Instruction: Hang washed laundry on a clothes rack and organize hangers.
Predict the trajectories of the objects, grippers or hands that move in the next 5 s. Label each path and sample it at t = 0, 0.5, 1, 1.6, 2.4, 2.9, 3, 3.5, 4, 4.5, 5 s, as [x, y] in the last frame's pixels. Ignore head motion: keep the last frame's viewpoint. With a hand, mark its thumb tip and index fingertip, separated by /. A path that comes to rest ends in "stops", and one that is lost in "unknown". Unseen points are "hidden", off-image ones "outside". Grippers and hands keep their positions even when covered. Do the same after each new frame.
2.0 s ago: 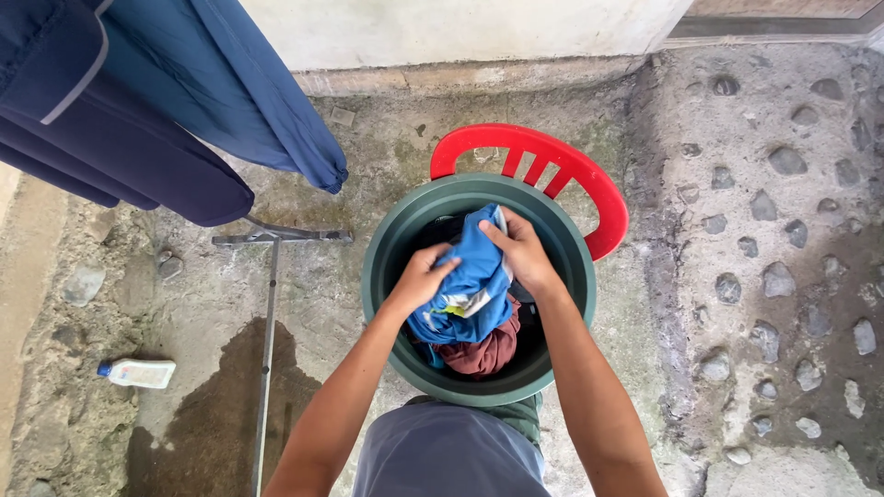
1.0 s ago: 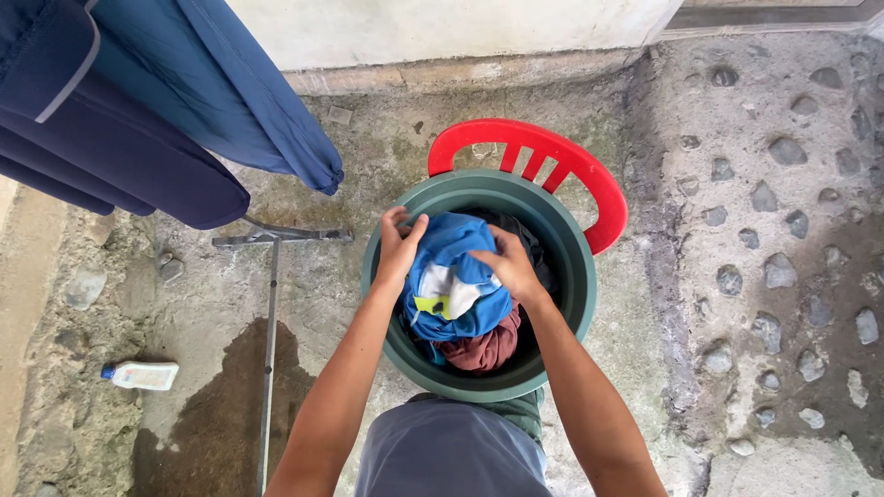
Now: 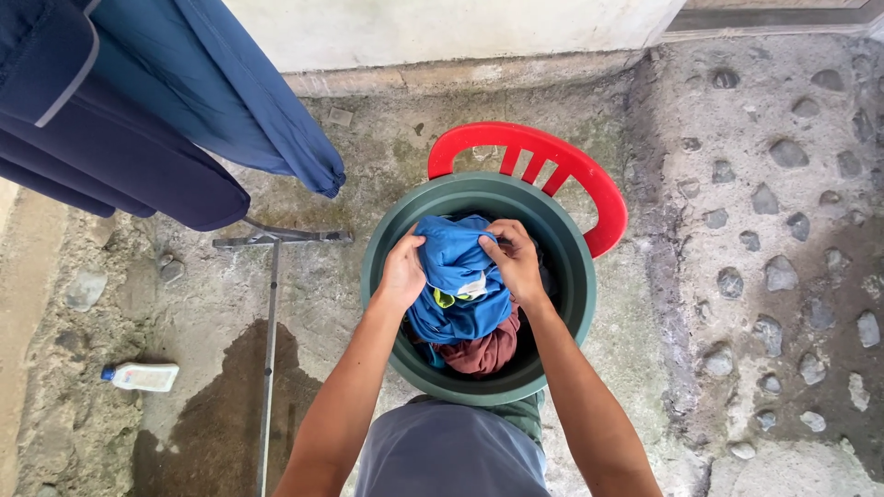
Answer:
blue shirt with lime-green and white trim: [459, 279] [456, 277] [451, 275] [456, 281] [460, 282] [462, 283] [460, 276] [454, 277] [478, 274] [463, 296] [470, 284]
left hand: [421, 236]/[433, 218] [434, 242]/[432, 204] [429, 243]/[415, 198] [450, 250]/[425, 214] [436, 229]/[446, 221] [463, 239]/[467, 235] [440, 228]/[451, 225] [418, 228]/[419, 219] [459, 281]/[453, 264] [465, 274]/[462, 244] [452, 267]/[453, 266]
right hand: [482, 238]/[482, 235] [480, 240]/[496, 226] [462, 261]/[464, 248] [483, 230]/[477, 227] [477, 243]/[479, 233] [485, 223]/[498, 211] [490, 239]/[492, 235] [474, 270]/[480, 255] [523, 233]/[530, 222] [476, 277]/[474, 253] [493, 246]/[513, 220]

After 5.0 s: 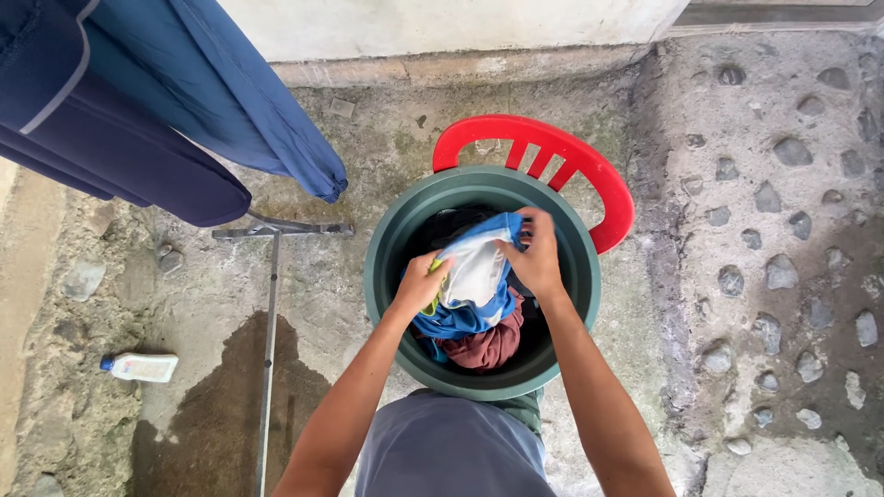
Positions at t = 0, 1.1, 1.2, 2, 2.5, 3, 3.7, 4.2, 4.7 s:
blue shirt with lime-green and white trim: [472, 279] [464, 274] [467, 276] [485, 279] [481, 276] [466, 286] [456, 275] [471, 276] [455, 269]
left hand: [454, 261]/[456, 259] [368, 224]/[388, 216] [374, 228]/[393, 222] [461, 278]/[472, 270] [456, 277]/[458, 271] [462, 298]/[456, 289] [475, 309]/[456, 272] [440, 250]/[454, 240] [452, 240]/[463, 223]
right hand: [497, 241]/[518, 215] [538, 266]/[529, 248] [549, 256]/[540, 241] [524, 247]/[508, 241] [529, 253]/[514, 241] [513, 273]/[509, 272] [508, 230]/[490, 235] [517, 213]/[528, 209] [464, 268]/[466, 244]

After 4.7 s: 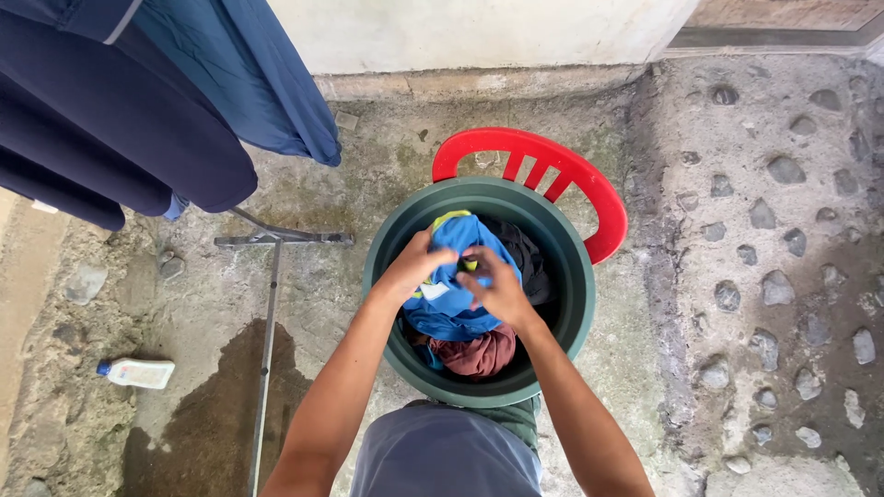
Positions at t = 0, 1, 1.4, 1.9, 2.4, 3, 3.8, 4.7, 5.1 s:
blue shirt with lime-green and white trim: [453, 279] [457, 277] [455, 281] [453, 271] [466, 262] [453, 272] [453, 250] [442, 228] [463, 275]
left hand: [451, 250]/[462, 234] [435, 265]/[449, 259] [415, 255]/[429, 243] [394, 241]/[394, 223] [371, 224]/[358, 212] [376, 231]/[370, 230] [443, 204]/[452, 197] [327, 171]/[329, 156] [362, 241]/[362, 247]
right hand: [461, 278]/[465, 254] [471, 251]/[476, 228] [467, 272]/[478, 253] [500, 255]/[494, 233] [570, 245]/[584, 207] [525, 267]/[519, 253] [461, 289]/[476, 230] [531, 269]/[548, 238] [553, 288]/[549, 275]

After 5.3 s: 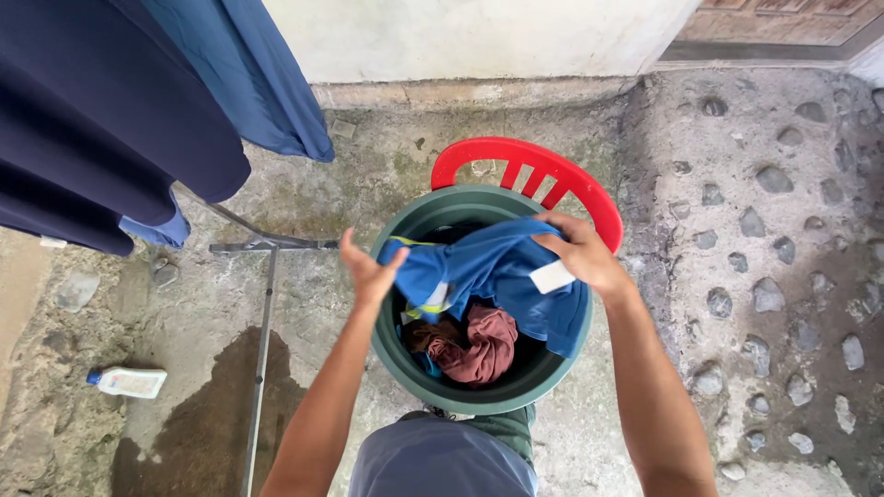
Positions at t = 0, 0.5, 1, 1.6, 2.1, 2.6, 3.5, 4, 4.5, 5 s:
blue shirt with lime-green and white trim: [490, 276] [482, 285] [494, 275] [484, 276] [470, 266] [461, 265] [462, 291] [458, 275] [450, 275] [457, 273]
left hand: [406, 254]/[359, 232] [484, 259]/[481, 246] [467, 244]/[451, 216] [500, 255]/[490, 232] [468, 208]/[471, 207] [425, 184]/[426, 180] [477, 250]/[478, 232] [449, 226]/[443, 229] [458, 205]/[443, 210] [451, 209]/[439, 204]
right hand: [533, 242]/[524, 231] [504, 261]/[502, 230] [547, 227]/[530, 241] [516, 209]/[510, 204] [504, 236]/[509, 233] [515, 267]/[521, 257] [471, 242]/[471, 222] [483, 232]/[480, 222] [443, 261]/[490, 212] [488, 251]/[495, 233]

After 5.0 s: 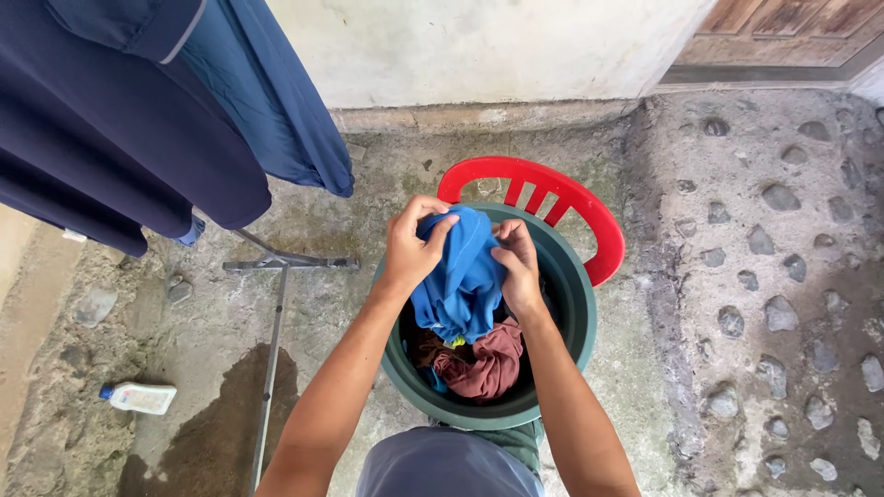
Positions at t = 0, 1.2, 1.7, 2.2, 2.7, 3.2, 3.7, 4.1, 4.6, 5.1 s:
blue shirt with lime-green and white trim: [459, 276] [442, 255] [440, 256] [467, 294] [477, 292] [479, 291] [470, 304] [472, 296] [476, 277] [454, 279]
left hand: [453, 213]/[442, 209] [335, 156]/[323, 158] [324, 169]/[312, 172] [470, 234]/[462, 221] [464, 274]/[465, 254] [475, 281]/[473, 268] [469, 279]/[467, 273] [459, 296]/[454, 288] [401, 275]/[400, 271] [437, 204]/[451, 211]
right hand: [489, 255]/[496, 238] [581, 290]/[580, 283] [563, 289]/[560, 287] [468, 269]/[484, 211] [511, 233]/[497, 238] [523, 235]/[520, 223] [472, 279]/[466, 267] [491, 241]/[485, 245] [611, 202]/[594, 211] [480, 316]/[480, 269]

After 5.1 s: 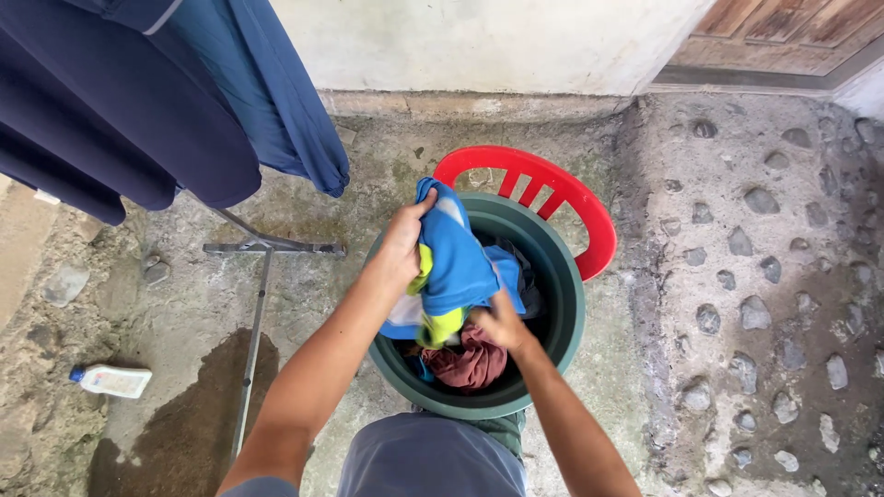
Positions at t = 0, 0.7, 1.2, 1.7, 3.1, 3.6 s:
blue shirt with lime-green and white trim: [449, 269] [469, 299] [469, 283] [479, 290] [466, 305] [460, 321]
left hand: [436, 193]/[449, 201] [416, 263]/[395, 225] [421, 264]/[428, 244] [371, 227]/[385, 212] [408, 293]/[420, 284] [421, 285]/[415, 270]
right hand: [473, 307]/[476, 260] [511, 234]/[502, 245] [523, 285]/[535, 224] [574, 299]/[552, 255] [536, 293]/[524, 280] [505, 281]/[508, 266]

